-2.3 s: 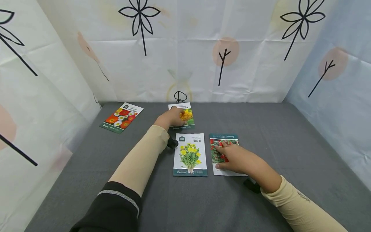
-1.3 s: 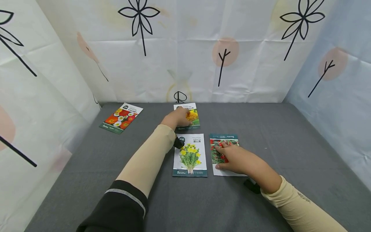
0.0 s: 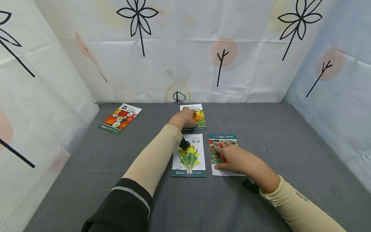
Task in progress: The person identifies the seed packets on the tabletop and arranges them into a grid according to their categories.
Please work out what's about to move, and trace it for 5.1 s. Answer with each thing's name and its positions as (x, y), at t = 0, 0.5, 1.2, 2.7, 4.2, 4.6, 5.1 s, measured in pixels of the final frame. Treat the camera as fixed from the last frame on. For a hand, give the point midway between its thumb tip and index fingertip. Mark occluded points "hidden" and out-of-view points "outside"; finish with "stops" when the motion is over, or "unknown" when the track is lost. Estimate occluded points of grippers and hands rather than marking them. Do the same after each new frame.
yellow marigold seed packet: (193, 117) (196, 117) (201, 117) (208, 118) (209, 118) (210, 118) (214, 118)
left hand: (197, 119) (200, 119) (205, 120) (212, 121) (211, 123) (212, 122) (216, 122)

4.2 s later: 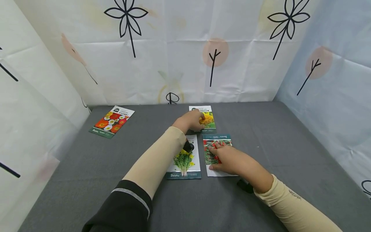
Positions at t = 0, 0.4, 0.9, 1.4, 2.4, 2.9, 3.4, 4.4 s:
yellow marigold seed packet: (203, 119) (204, 118) (207, 118) (209, 118) (212, 118) stops
left hand: (205, 123) (206, 123) (210, 122) (212, 122) (214, 123) stops

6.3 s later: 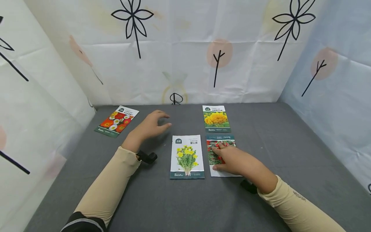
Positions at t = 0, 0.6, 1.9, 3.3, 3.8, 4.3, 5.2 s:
left hand: (169, 121) (142, 115) (114, 124) (118, 125) (119, 125) stops

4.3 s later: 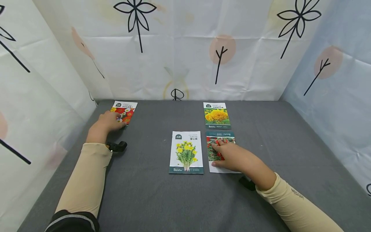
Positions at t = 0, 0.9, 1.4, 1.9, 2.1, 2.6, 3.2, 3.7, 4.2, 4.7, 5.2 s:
red, orange and white flower seed packet: (122, 113) (123, 114) (124, 115) (128, 114) (129, 114) (131, 114) (132, 115) stops
left hand: (121, 120) (121, 121) (124, 121) (128, 120) (129, 120) (131, 120) (133, 121) (133, 121) (133, 121) stops

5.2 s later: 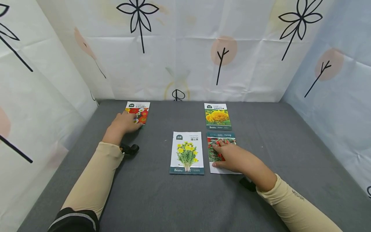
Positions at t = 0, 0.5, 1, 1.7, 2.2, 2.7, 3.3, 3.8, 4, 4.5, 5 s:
red, orange and white flower seed packet: (136, 114) (137, 114) (137, 114) (138, 114) (139, 114) (140, 114) (142, 114) (143, 114) stops
left hand: (137, 121) (138, 121) (139, 121) (140, 120) (141, 121) (142, 121) (144, 121) (145, 121) stops

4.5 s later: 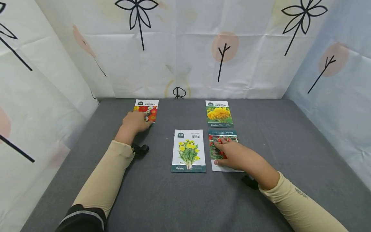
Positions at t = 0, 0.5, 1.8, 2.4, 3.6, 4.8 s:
red, orange and white flower seed packet: (146, 112) (146, 112) (149, 112) (151, 113) (153, 112) (159, 112)
left hand: (147, 120) (148, 120) (151, 120) (153, 120) (155, 119) (162, 119)

